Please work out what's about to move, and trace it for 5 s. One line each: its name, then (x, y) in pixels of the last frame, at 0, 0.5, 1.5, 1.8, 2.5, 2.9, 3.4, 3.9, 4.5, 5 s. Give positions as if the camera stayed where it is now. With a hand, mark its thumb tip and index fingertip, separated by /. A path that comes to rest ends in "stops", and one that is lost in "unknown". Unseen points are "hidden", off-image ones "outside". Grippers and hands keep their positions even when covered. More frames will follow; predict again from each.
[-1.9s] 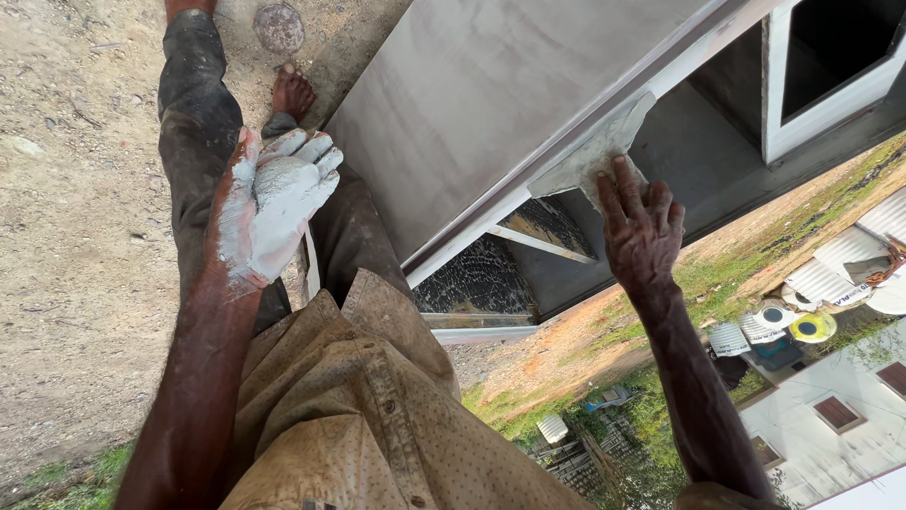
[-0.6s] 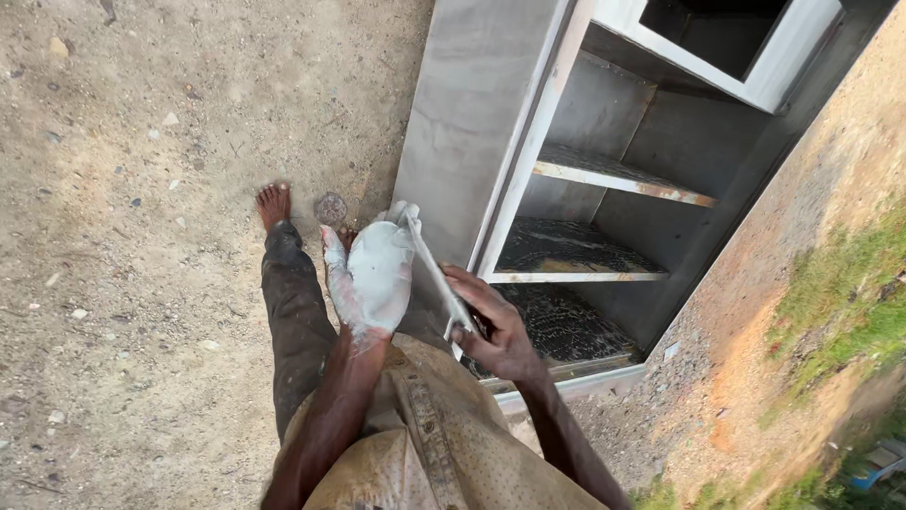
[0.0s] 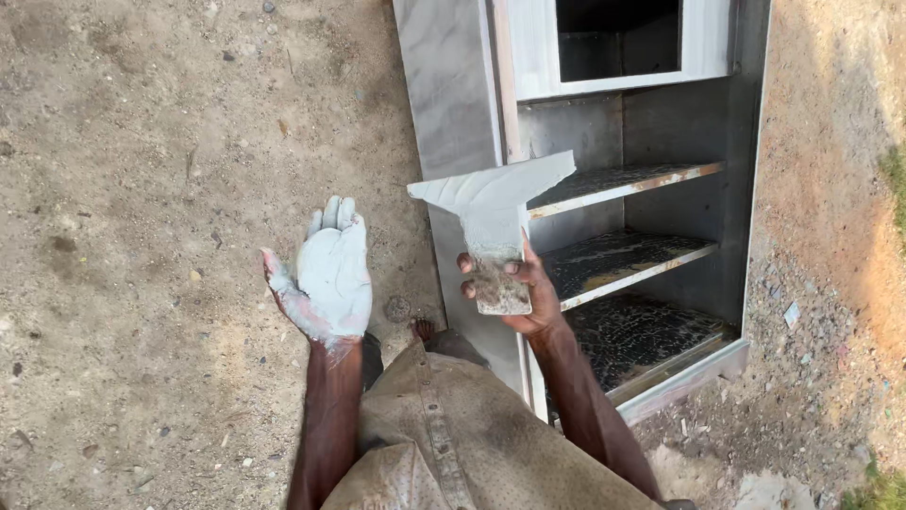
T-shaped metal putty scraper: (494, 215) (585, 308) (440, 157) (465, 115) (472, 203) (485, 336) (522, 273) (554, 224) (468, 109) (430, 71)
left hand: (265, 247)/(335, 203) (302, 105)/(392, 117) outside/(487, 5) outside outside/(511, 10) (550, 42)/(512, 91) (574, 129)/(563, 192) outside/(612, 76) outside/(504, 56) (340, 29)/(416, 54)
right hand: (501, 273)/(476, 233) (571, 328)/(584, 316) (402, 127)/(432, 164) (435, 79)/(461, 119) (451, 170)/(467, 207) (463, 314)/(480, 341) (502, 294)/(514, 265) (546, 254)/(556, 233) (518, 136)/(472, 103) (442, 157)/(458, 65)

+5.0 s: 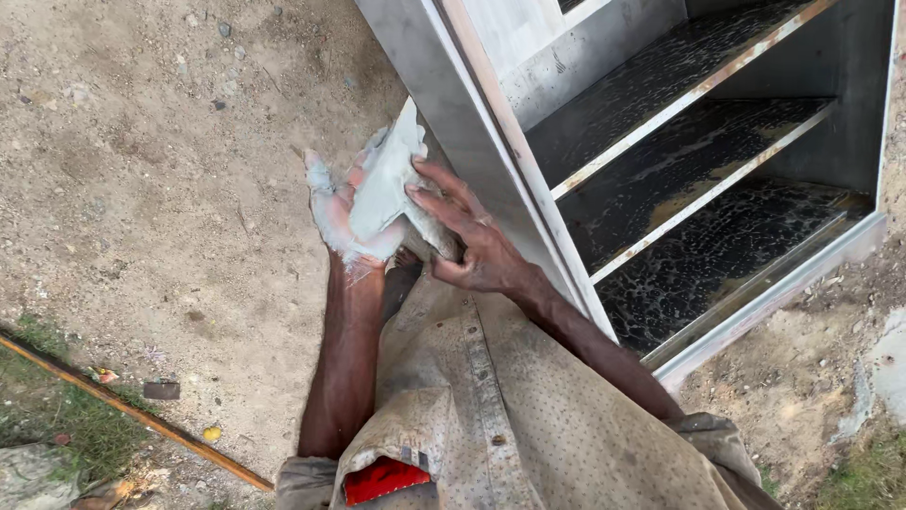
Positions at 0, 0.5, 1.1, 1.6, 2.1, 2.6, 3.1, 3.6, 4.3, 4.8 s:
T-shaped metal putty scraper: (396, 191) (436, 253) (521, 209) (596, 147) (575, 143) (582, 129) (594, 121) (568, 133) (577, 104) (593, 94)
left hand: (302, 155)/(381, 131) (280, 223)/(328, 178) (293, 244)/(331, 230) (360, 313)/(386, 302) (400, 342)/(406, 313) (405, 331)/(429, 297) (404, 333)/(428, 298) (401, 345)/(421, 306) (402, 328)/(428, 296) (400, 328)/(425, 301)
right hand: (439, 255)/(418, 188) (451, 294)/(433, 233) (538, 260)/(525, 210) (657, 146)/(608, 152) (620, 141)/(586, 149) (630, 130)/(597, 133) (643, 128)/(600, 130) (627, 130)/(581, 137) (630, 107)/(593, 107) (642, 86)/(602, 95)

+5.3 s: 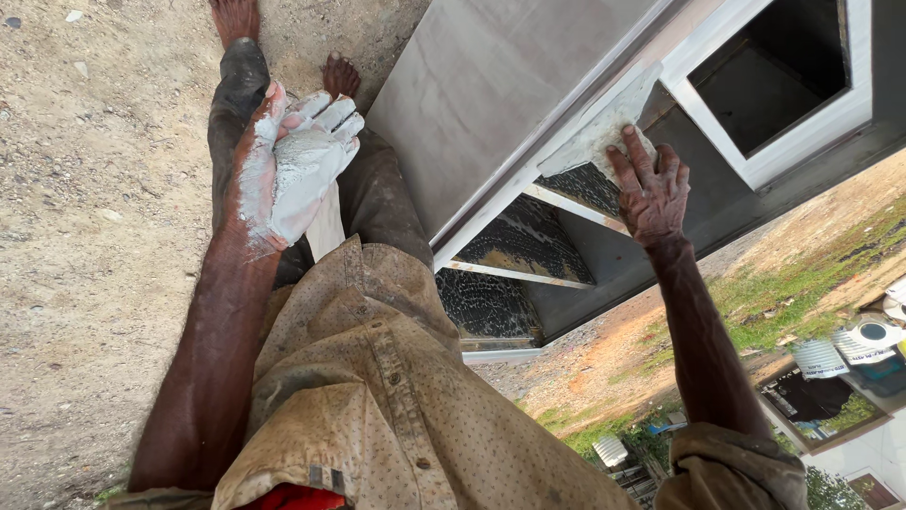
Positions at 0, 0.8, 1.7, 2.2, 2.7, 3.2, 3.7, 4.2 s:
T-shaped metal putty scraper: (606, 130) (610, 118) (641, 94) (648, 83) (671, 75) (666, 68) (740, 49) (694, 70)
left hand: (261, 94)/(326, 98) (231, 77)/(294, 88) (235, 84)/(302, 84) (277, 81)/(339, 91) (274, 70)/(346, 79) (232, 72)/(310, 81) (267, 81)/(335, 87) (262, 79)/(326, 91)
right hand: (630, 181)/(614, 151) (631, 169)/(610, 136) (662, 136)/(657, 111) (669, 137)/(662, 102) (701, 136)/(691, 104) (691, 127)/(680, 92) (749, 121)/(752, 73) (717, 104)/(711, 79)

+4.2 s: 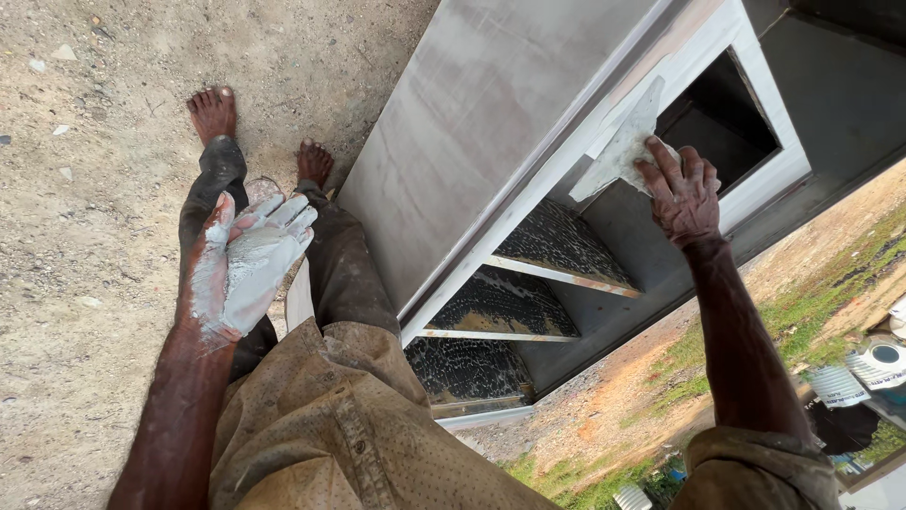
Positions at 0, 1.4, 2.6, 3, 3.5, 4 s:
T-shaped metal putty scraper: (626, 147) (631, 114) (705, 131) (650, 111) (706, 161) (505, 268)
left hand: (214, 197)/(282, 194) (267, 201)/(316, 203) (259, 191)/(306, 194) (251, 190)/(312, 190) (279, 193)/(337, 187) (317, 135)/(414, 143)
right hand: (652, 175)/(641, 155) (651, 173)/(640, 140) (723, 180)/(711, 145) (681, 162)/(663, 127) (733, 200)/(718, 159) (474, 325)/(481, 262)

